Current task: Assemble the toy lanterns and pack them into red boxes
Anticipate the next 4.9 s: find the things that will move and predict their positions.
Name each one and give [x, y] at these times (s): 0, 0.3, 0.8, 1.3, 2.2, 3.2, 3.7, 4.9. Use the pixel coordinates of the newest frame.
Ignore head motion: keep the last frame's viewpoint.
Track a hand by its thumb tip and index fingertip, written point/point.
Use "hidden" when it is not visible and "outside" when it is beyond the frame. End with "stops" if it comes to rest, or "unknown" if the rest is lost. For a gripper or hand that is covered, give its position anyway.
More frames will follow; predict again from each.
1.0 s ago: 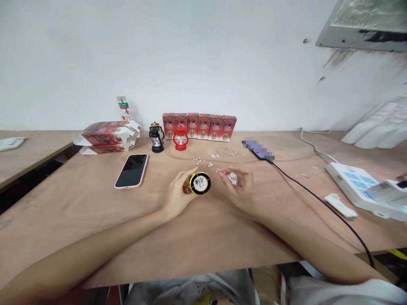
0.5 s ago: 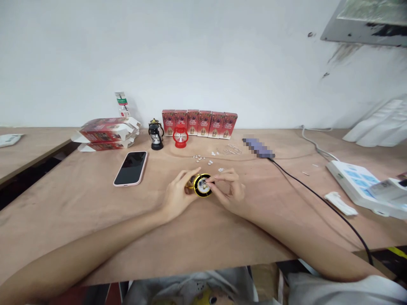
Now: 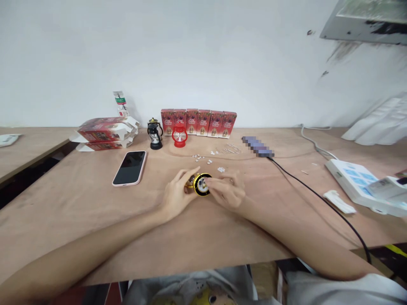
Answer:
gold toy lantern: [199, 184] [196, 180] [196, 180] [194, 180] [190, 178] [195, 184] stops
white battery cover: [221, 169] [221, 169] [221, 169] [216, 172] [209, 177] [203, 187] [200, 187] [202, 183]
left hand: [198, 190]/[200, 169] [196, 187]/[198, 167] [199, 188]/[196, 171] [196, 189]/[192, 172] [193, 186]/[191, 169] [198, 190]/[195, 176] [199, 191]/[197, 177] [195, 189]/[198, 176]
right hand: [210, 184]/[206, 186] [202, 193]/[196, 191] [201, 192]/[195, 191] [220, 167]/[221, 163] [213, 173]/[207, 170] [216, 189]/[208, 189] [210, 191]/[205, 192] [209, 188]/[203, 189]

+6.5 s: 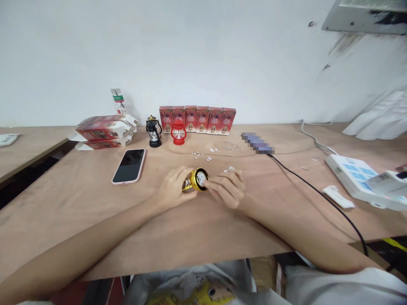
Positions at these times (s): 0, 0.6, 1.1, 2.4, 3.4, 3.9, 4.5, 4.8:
gold toy lantern: [194, 180] [194, 181] [192, 180] [192, 175] [208, 151] [188, 163] [180, 156] [180, 163]
white battery cover: [201, 180] [201, 181] [199, 180] hidden hidden hidden [191, 148] [190, 161]
left hand: [193, 188]/[195, 175] [194, 190]/[196, 175] [195, 189]/[194, 174] [196, 185]/[185, 161] [179, 167]/[177, 164] [184, 162]/[181, 162] [171, 158]/[173, 155] [169, 160]/[175, 157]
right hand: [208, 184]/[204, 184] [209, 184]/[204, 185] [202, 191]/[201, 185] [202, 183]/[207, 174] [220, 155]/[218, 154] [217, 158]/[213, 162] [213, 159]/[211, 160] [211, 159]/[210, 159]

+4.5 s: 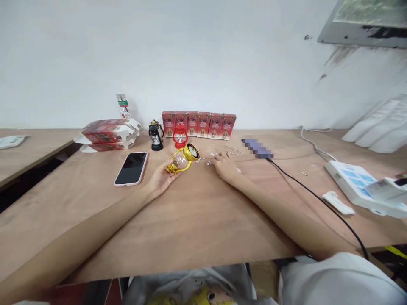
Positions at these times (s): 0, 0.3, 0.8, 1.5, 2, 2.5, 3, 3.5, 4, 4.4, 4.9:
gold toy lantern: [182, 159] [181, 166] [182, 168] [182, 168] [181, 179] [180, 179] [182, 181] [183, 181] [181, 178] stops
white battery cover: [193, 152] [191, 165] [191, 167] [190, 168] [186, 184] [183, 182] [188, 183] [190, 185] [189, 180] [188, 178] [188, 177]
small white plastic tab: hidden hidden hidden hidden [198, 181] [192, 189] [193, 186] hidden hidden hidden hidden
left hand: [173, 161]/[175, 158] [171, 163]/[176, 161] [171, 164]/[178, 162] [172, 164]/[177, 163] [172, 167]/[175, 166] [177, 166]/[178, 171] [179, 167]/[180, 172] [179, 167]/[178, 173] [177, 166]/[177, 171] [176, 165]/[176, 170] [175, 166]/[174, 171]
right hand: [214, 163]/[212, 164] [211, 162]/[211, 163] [210, 163]/[210, 162] [212, 162]/[212, 163] [201, 183]/[198, 183] [197, 187]/[191, 188] [196, 187]/[191, 189] [196, 187]/[193, 189] [196, 185]/[191, 184] stops

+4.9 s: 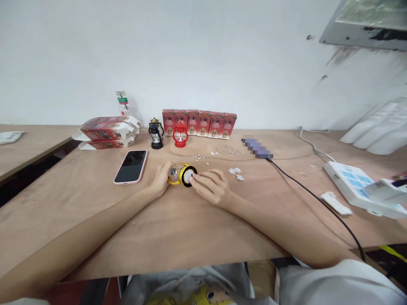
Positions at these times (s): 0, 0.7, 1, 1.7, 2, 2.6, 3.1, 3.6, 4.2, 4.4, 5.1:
gold toy lantern: [181, 175] [181, 176] [180, 178] [181, 179] [181, 179] [176, 179] [184, 171] [190, 173] [193, 177] stops
thin wire lantern handle: hidden hidden hidden hidden [242, 152] [202, 168] [197, 175] [204, 187] [207, 173] [208, 168] [206, 172]
left hand: [175, 164]/[174, 169] [173, 163]/[174, 168] [174, 164]/[174, 170] [175, 165]/[175, 170] [175, 164]/[174, 169] [181, 162]/[175, 162] [194, 178]/[187, 149] [192, 182]/[190, 153] [190, 185]/[193, 166] stops
right hand: [196, 184]/[189, 182] [208, 175]/[204, 162] [231, 155]/[233, 148] [234, 153]/[233, 156] [246, 144]/[246, 149] [205, 165]/[207, 170] [200, 186]/[196, 172] [204, 189]/[199, 178] [203, 184]/[203, 172] [207, 175]/[207, 163] [203, 183]/[202, 166]

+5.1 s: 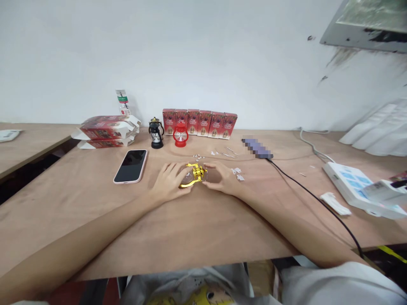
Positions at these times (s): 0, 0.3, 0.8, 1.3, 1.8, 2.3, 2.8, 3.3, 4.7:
gold toy lantern: [193, 175] [193, 176] [193, 177] [193, 179] [194, 180] [195, 172] [205, 166] [207, 170] [208, 169]
red cardboard lantern box: [102, 128] [102, 128] [102, 128] [102, 128] [102, 128] [102, 128] [102, 128] hidden [155, 170]
left hand: [190, 184]/[193, 169] [191, 185]/[193, 170] [190, 186]/[194, 172] [191, 188]/[195, 174] [191, 188]/[195, 175] [191, 183]/[193, 170] [190, 184]/[195, 180] [183, 177]/[187, 175] [160, 173]/[159, 171]
right hand: [203, 183]/[202, 166] [203, 182]/[201, 166] [205, 182]/[197, 169] [204, 185]/[197, 169] [204, 187]/[200, 170] [204, 176]/[202, 161] [208, 178]/[196, 173] [203, 185]/[194, 185] [198, 198]/[185, 194]

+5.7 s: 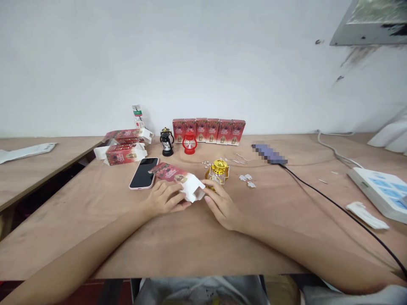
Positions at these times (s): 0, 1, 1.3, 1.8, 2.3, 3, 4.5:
red cardboard lantern box: [177, 180] [175, 184] [177, 185] [169, 184] [170, 184] [171, 187] [177, 194]
left hand: [189, 201]/[185, 196] [183, 195]/[187, 191] [185, 195]/[188, 189] [189, 199]/[184, 188] [190, 202]/[186, 191] [189, 202]/[193, 192] [195, 213]/[194, 206]
right hand: [206, 198]/[196, 190] [205, 202]/[196, 196] [205, 200]/[200, 192] [206, 200]/[197, 197] [204, 201]/[193, 190] [204, 204]/[193, 194] [199, 209]/[204, 205]

